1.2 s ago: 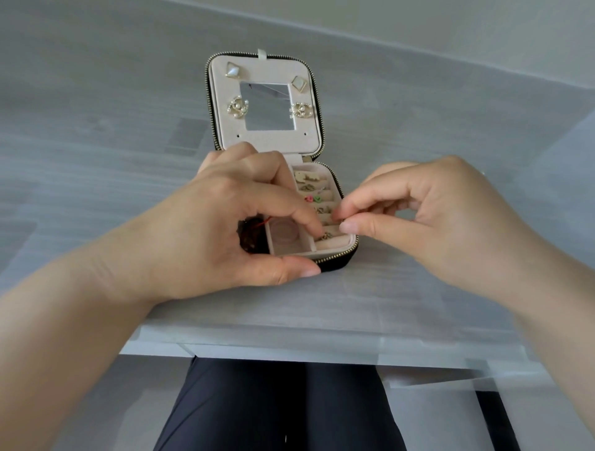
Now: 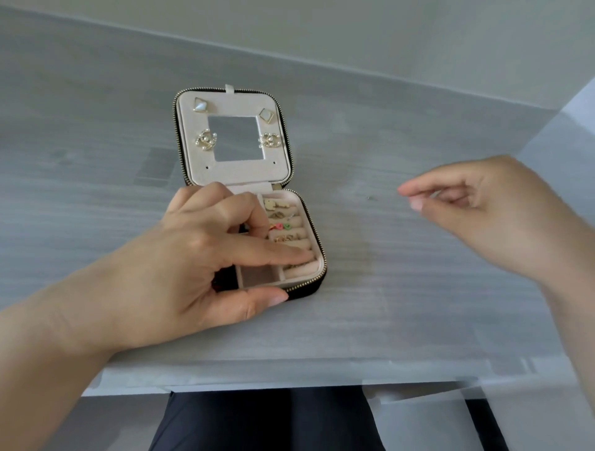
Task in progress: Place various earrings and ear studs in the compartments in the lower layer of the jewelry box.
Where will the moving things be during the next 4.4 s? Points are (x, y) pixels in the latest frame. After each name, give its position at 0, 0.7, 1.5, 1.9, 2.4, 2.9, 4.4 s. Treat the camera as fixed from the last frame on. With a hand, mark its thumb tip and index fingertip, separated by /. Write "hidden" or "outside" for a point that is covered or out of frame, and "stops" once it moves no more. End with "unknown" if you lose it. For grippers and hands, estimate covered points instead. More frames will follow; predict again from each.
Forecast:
small metal earring: (371, 197) (365, 194) (301, 238) (295, 248) (298, 249) stops
left hand: (289, 290)/(311, 255) (289, 297)/(314, 239) (274, 266)/(272, 230) (272, 268)/(271, 222) (284, 265)/(281, 216) (284, 268)/(286, 207) (267, 299)/(257, 170)
right hand: (403, 202)/(394, 193) (360, 195)/(363, 190) (302, 240)/(297, 241) (291, 251)/(283, 251) (289, 248)/(305, 233) (462, 177)/(464, 174) (246, 261)/(234, 271)

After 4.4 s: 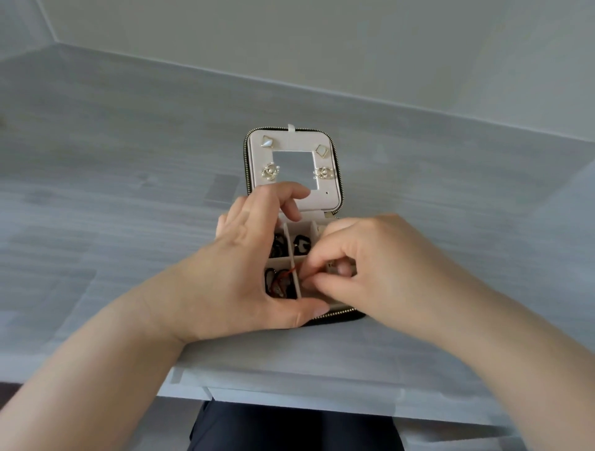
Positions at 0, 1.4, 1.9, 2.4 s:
black zippered jewelry box: (299, 225) (308, 234) (313, 240) (308, 258)
left hand: (329, 319)/(322, 203) (257, 192)/(248, 135) (282, 186)/(269, 158) (266, 326)/(278, 245)
right hand: (304, 281)/(294, 290) (357, 135)/(334, 126) (391, 160)/(364, 138) (373, 302)/(366, 272)

